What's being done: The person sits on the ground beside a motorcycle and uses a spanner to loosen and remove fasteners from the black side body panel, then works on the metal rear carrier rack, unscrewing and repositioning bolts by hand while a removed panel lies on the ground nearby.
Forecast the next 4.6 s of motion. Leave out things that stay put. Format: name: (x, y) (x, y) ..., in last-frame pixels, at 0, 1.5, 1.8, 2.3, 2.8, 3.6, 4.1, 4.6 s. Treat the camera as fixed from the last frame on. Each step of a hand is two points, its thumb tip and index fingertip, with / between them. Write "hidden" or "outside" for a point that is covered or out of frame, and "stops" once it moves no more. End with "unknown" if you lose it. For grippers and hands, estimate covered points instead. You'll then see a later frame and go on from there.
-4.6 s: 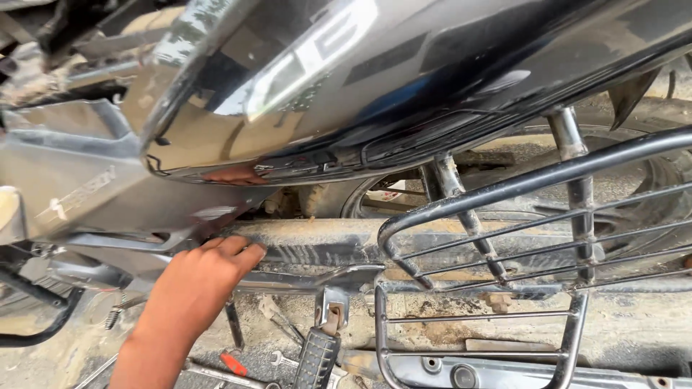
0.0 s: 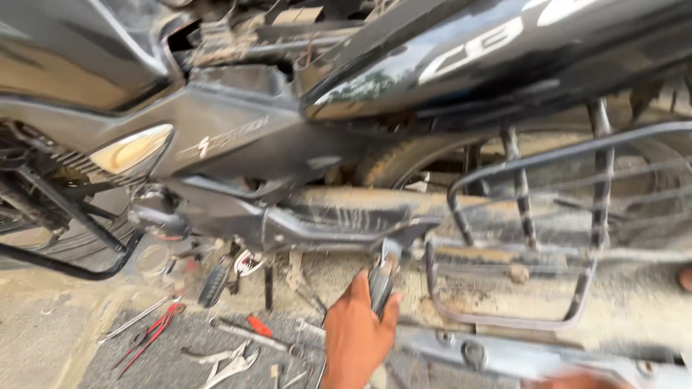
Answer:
dark flat steel spanner: hidden (314, 174) (317, 177) (326, 177) (308, 185) (282, 202) (291, 206) (305, 208)
left hand: (396, 300)/(371, 275) (316, 270)/(277, 243) (307, 276)/(271, 247) (289, 266)/(249, 244) (297, 269)/(249, 242) (316, 277)/(268, 249) (313, 276)/(265, 250) (311, 279)/(263, 250)
right hand: (567, 353)/(567, 334) (332, 166)/(339, 173) (331, 169)/(337, 178) (338, 167)/(343, 175) (316, 176)/(318, 181) (284, 194)/(282, 191) (289, 202)/(291, 196) (304, 208)/(310, 201)

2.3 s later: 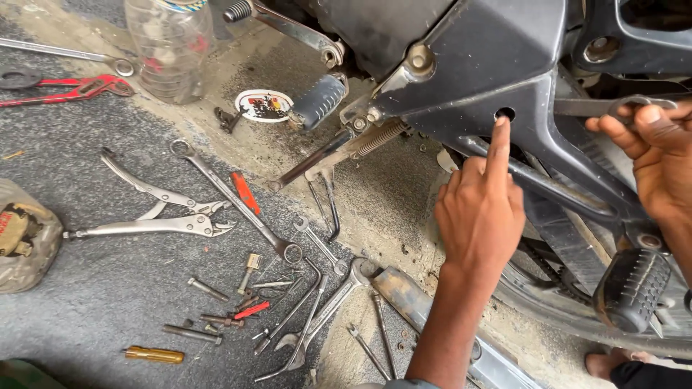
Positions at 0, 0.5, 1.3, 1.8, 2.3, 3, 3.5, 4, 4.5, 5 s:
dark flat steel spanner: (600, 107) (604, 102) (594, 98) (601, 113) (582, 127) (579, 112) (576, 111) (592, 119) (589, 125) (584, 131)
left hand: (507, 181)/(494, 117) (503, 189)/(503, 115) (523, 215)/(498, 142) (525, 213)/(500, 140) (523, 214)/(498, 138) (524, 214)/(492, 141) (515, 216)/(491, 144) (516, 210)/(494, 141) stops
right hand: (647, 109)/(651, 124) (647, 100)/(649, 109) (629, 92)/(630, 86) (622, 107)/(627, 102) (598, 128)/(601, 123) (599, 111)/(605, 106) (600, 106)/(609, 106) (616, 118)/(622, 116) (617, 126)/(636, 137) (606, 131)/(614, 130)

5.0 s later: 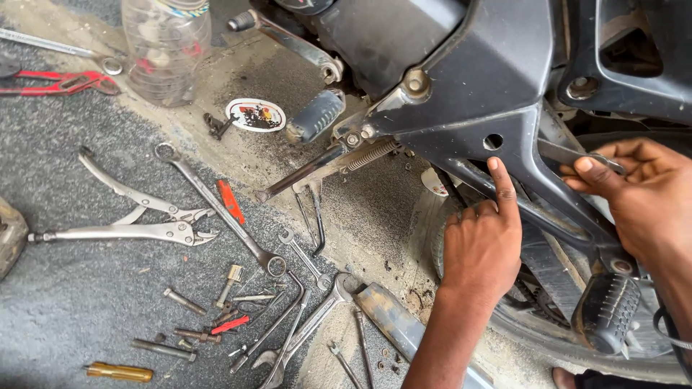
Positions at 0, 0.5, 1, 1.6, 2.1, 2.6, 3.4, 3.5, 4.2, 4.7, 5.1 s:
dark flat steel spanner: (567, 156) (544, 158) (557, 146) (559, 144) (550, 140) (561, 143) (563, 131) (563, 129) (567, 131) (573, 143) (570, 136)
left hand: (506, 229)/(489, 160) (507, 228)/(488, 161) (501, 226)/(486, 153) (503, 218)/(485, 152) (509, 228)/(479, 151) (551, 177)/(557, 138) (561, 133)/(626, 68) (559, 136)/(643, 45) (599, 134)/(648, 56) (582, 156)/(657, 111) (572, 147)/(632, 114)
right hand: (586, 157)/(594, 156) (550, 169)/(555, 157) (570, 147)/(573, 141) (573, 142)/(574, 140) (563, 136)/(566, 134) (557, 136)/(559, 133) (564, 139)/(566, 159) (565, 137)/(565, 157) (562, 138)/(570, 161) (582, 150)/(591, 175) (587, 142)/(587, 168)

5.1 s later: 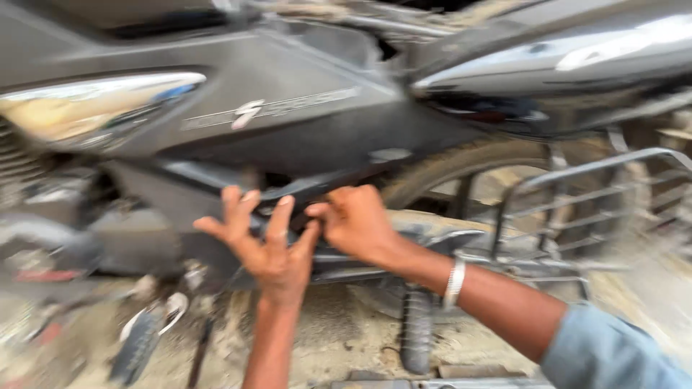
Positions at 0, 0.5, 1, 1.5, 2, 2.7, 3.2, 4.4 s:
dark flat steel spanner: (301, 210) (285, 215) (283, 214) (290, 209) (312, 206) (297, 230) (276, 234) (291, 230)
left hand: (307, 216)/(287, 203) (280, 273)/(263, 271) (289, 284)/(255, 268) (296, 286)/(240, 269) (292, 283)/(242, 263) (280, 290)/(256, 267) (275, 268)/(268, 268) (297, 275)/(266, 263)
right hand: (314, 205)/(333, 217) (295, 208)/(297, 215) (293, 202)/(294, 208) (300, 197)/(299, 197) (326, 195)/(327, 195) (305, 236)/(308, 235) (288, 234)/(299, 232) (306, 224)/(313, 219)

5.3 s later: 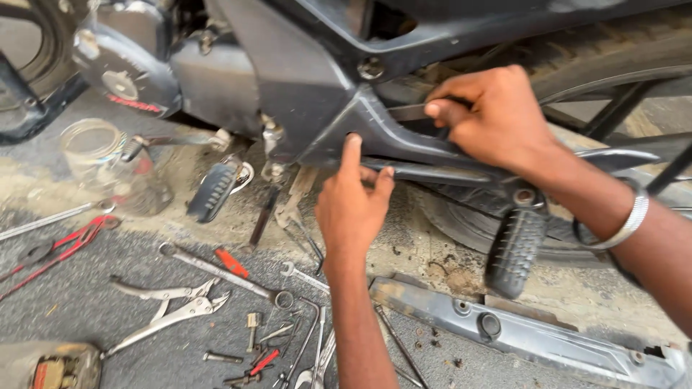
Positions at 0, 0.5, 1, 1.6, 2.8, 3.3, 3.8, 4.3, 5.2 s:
dark flat steel spanner: (411, 111) (396, 114) (397, 108) (401, 107) (405, 104) (396, 126) (396, 131) stops
left hand: (388, 171)/(352, 135) (385, 170)/(352, 138) (390, 173)/(353, 142) (392, 176)/(354, 144) (389, 179)/(352, 143) (389, 178)/(349, 143) (384, 175)/(347, 146) (379, 141)/(340, 101) (386, 125)/(349, 81)
right hand: (431, 109)/(426, 103) (412, 108)/(410, 103) (409, 98)/(407, 92) (413, 95)/(414, 84) (421, 92)/(413, 79) (405, 132)/(414, 126) (406, 137)/(418, 133) (405, 138)/(419, 139) (411, 142)/(426, 144)

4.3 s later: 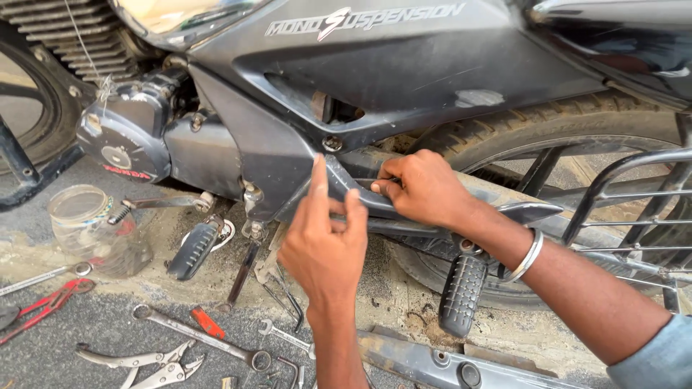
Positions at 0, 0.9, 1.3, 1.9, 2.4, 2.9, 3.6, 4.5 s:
dark flat steel spanner: (367, 183) (371, 184) (371, 185) (382, 188) (372, 189) (369, 182) (365, 173) (367, 172)
left hand: (350, 192)/(316, 158) (356, 178)/(323, 143) (362, 181)/(327, 142) (382, 186)/(327, 146) (371, 183)/(315, 148) (337, 213)/(330, 202) (318, 221)/(305, 207) (290, 222)/(292, 209)
right hand: (376, 187)/(388, 187) (381, 191)/(394, 192) (381, 191)/(396, 193) (389, 193)/(395, 193) (379, 191)/(389, 191) (379, 185)/(386, 186) (373, 180)/(378, 174) (372, 178)/(372, 171)

